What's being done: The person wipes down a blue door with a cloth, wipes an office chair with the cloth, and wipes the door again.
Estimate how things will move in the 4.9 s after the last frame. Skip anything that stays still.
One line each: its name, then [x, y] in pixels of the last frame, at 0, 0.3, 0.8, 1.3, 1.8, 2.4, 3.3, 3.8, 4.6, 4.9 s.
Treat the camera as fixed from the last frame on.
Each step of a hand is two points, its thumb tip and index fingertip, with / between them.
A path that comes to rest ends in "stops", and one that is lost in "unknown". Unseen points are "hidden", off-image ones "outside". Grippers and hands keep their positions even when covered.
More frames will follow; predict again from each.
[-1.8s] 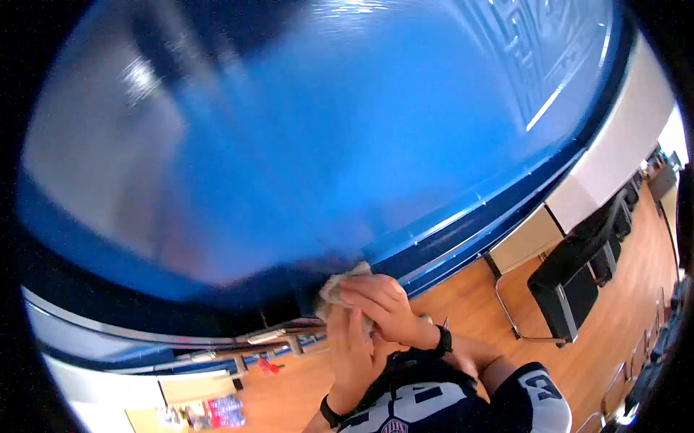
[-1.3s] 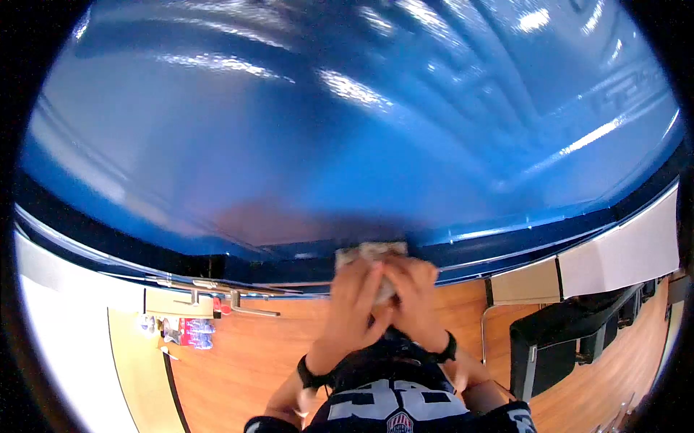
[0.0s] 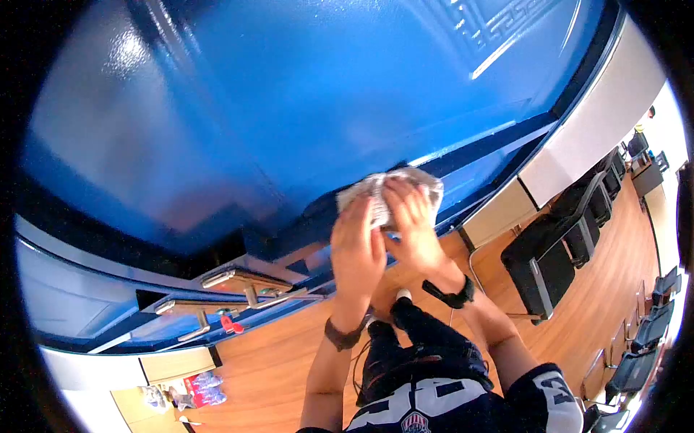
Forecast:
light grey cloth: [388, 197] [320, 236] [420, 184] [523, 135] [544, 129] [462, 163] [311, 239] [388, 206] [547, 125] [549, 124]
left hand: [371, 228]/[369, 197] [318, 269]/[295, 243] [422, 203]/[406, 178] [529, 153]/[522, 123] [551, 140]/[551, 118] [471, 182]/[469, 152] [317, 262]/[289, 231] [386, 243]/[371, 203] [543, 137]/[548, 119] [549, 133]/[554, 116]
right hand: [380, 231]/[386, 189] [319, 268]/[308, 233] [425, 215]/[410, 187] [527, 152]/[526, 128] [546, 135]/[549, 118] [469, 177]/[472, 145] [313, 263]/[291, 243] [397, 219]/[380, 203] [543, 141]/[553, 124] [546, 135]/[557, 122]

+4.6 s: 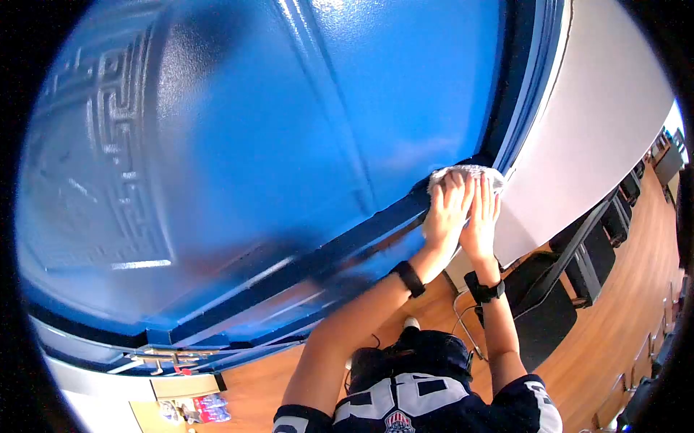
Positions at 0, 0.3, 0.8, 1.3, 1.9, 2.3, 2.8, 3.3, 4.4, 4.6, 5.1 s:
light grey cloth: [466, 182] [474, 178] [452, 190] [283, 281] [187, 335] [185, 337] [187, 329] [310, 249] [486, 89] [504, 25] [62, 79]
left hand: [461, 202]/[466, 173] [476, 191]/[480, 164] [448, 214]/[444, 187] [287, 308]/[271, 285] [191, 351]/[172, 332] [188, 349]/[171, 335] [187, 344]/[174, 325] [322, 263]/[336, 242] [519, 113]/[522, 93] [523, 43]/[517, 25] unknown
right hand: [460, 208]/[475, 180] [473, 193]/[489, 171] [451, 202]/[456, 182] [296, 289]/[284, 276] [203, 340]/[189, 331] [197, 348]/[180, 335] [207, 345]/[187, 329] [333, 257]/[333, 236] [474, 125]/[481, 100] [481, 64]/[499, 31] unknown

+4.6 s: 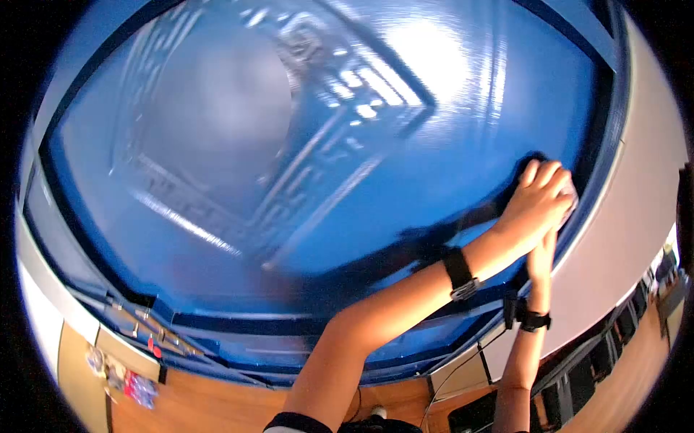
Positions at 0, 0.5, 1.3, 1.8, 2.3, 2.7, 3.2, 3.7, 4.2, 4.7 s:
light grey cloth: [555, 197] [366, 92] [76, 160] [61, 173] [58, 171] [57, 173] [56, 161] [68, 173] [167, 79] [512, 67]
left hand: [561, 215]/[562, 202] [357, 139]/[356, 86] [76, 188]/[63, 167] [59, 200]/[50, 188] [71, 196]/[53, 188] [75, 202]/[59, 191] [87, 204]/[70, 190] [122, 204]/[96, 183] [318, 163]/[248, 93] [544, 178]/[539, 117]
right hand: [533, 218]/[551, 196] [361, 162]/[344, 61] [92, 182]/[62, 162] [66, 190]/[46, 174] [53, 166]/[45, 166] [51, 177]/[44, 173] [57, 202]/[46, 176] [70, 196]/[58, 176] [192, 94]/[165, 29] [516, 81]/[526, 17]

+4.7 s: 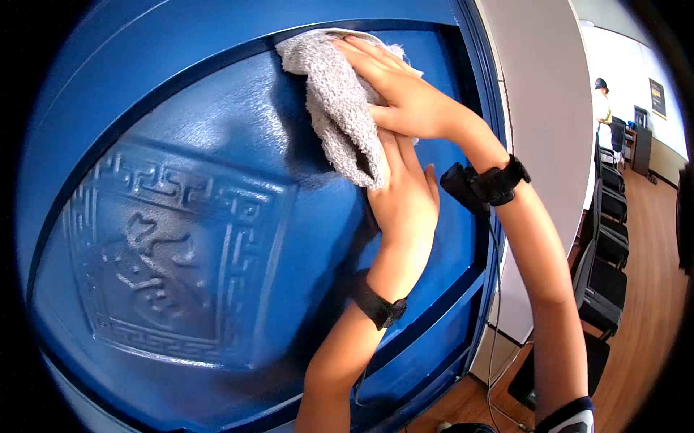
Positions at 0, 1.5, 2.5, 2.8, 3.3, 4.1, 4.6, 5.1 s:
light grey cloth: [347, 97] [301, 230] [110, 390] [126, 399] [162, 394] [398, 250] [442, 245] [367, 302]
left hand: [431, 167]/[394, 123] [349, 315]/[334, 301] [109, 407]/[88, 390] [131, 416]/[110, 400] [167, 415]/[143, 393] [431, 268]/[423, 236] [474, 257]/[462, 219] [386, 323]/[365, 292]
right hand: [355, 109]/[336, 45] [274, 293]/[259, 211] [112, 408]/[93, 389] outside/[113, 415] [174, 426]/[153, 414] [387, 284]/[385, 247] [438, 267]/[456, 231] [368, 323]/[382, 280]

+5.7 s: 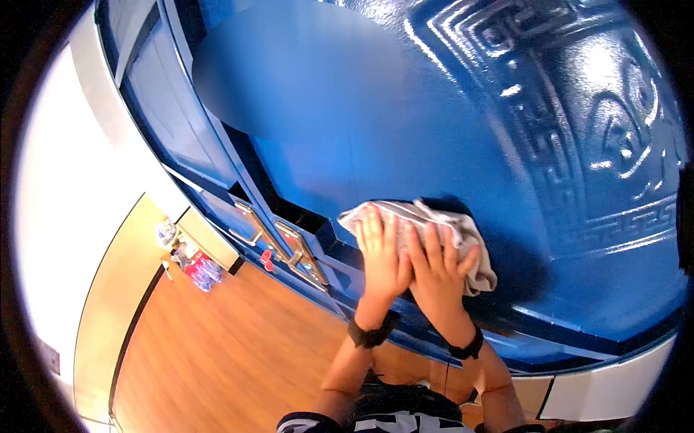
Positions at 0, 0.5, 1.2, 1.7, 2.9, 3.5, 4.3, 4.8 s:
light grey cloth: [423, 240] [388, 233] [399, 259] [495, 300] [398, 240] [304, 210] [503, 314] [565, 346]
left hand: [408, 247]/[389, 211] [377, 243]/[343, 220] [384, 274]/[372, 253] [485, 324]/[473, 290] [384, 277]/[376, 250] [290, 230]/[282, 211] [477, 345]/[494, 327] [545, 370]/[567, 358]
right hand: [408, 258]/[408, 229] [374, 256]/[357, 228] [385, 286]/[374, 262] [484, 326]/[479, 309] [383, 262]/[396, 245] [286, 230]/[278, 205] [489, 347]/[508, 320] [541, 365]/[570, 347]

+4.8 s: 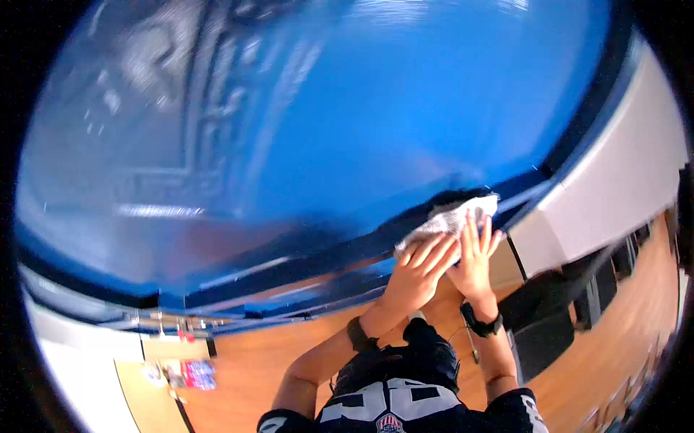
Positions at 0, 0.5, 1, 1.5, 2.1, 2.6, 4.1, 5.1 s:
light grey cloth: [450, 225] [331, 267] [207, 304] [207, 302] [339, 259] [488, 204] [307, 286] [282, 301]
left hand: [439, 269]/[456, 241] [333, 305]/[326, 281] [222, 330]/[198, 314] [223, 334]/[199, 316] [346, 322]/[341, 288] [483, 234]/[498, 207] [301, 304]/[296, 287] [281, 320]/[268, 303]
right hand: [446, 257]/[462, 220] [344, 276]/[324, 257] [210, 314]/[197, 298] [211, 321]/[194, 308] [348, 281]/[326, 262] [485, 216]/[485, 196] [312, 294]/[306, 284] [284, 309]/[273, 303]

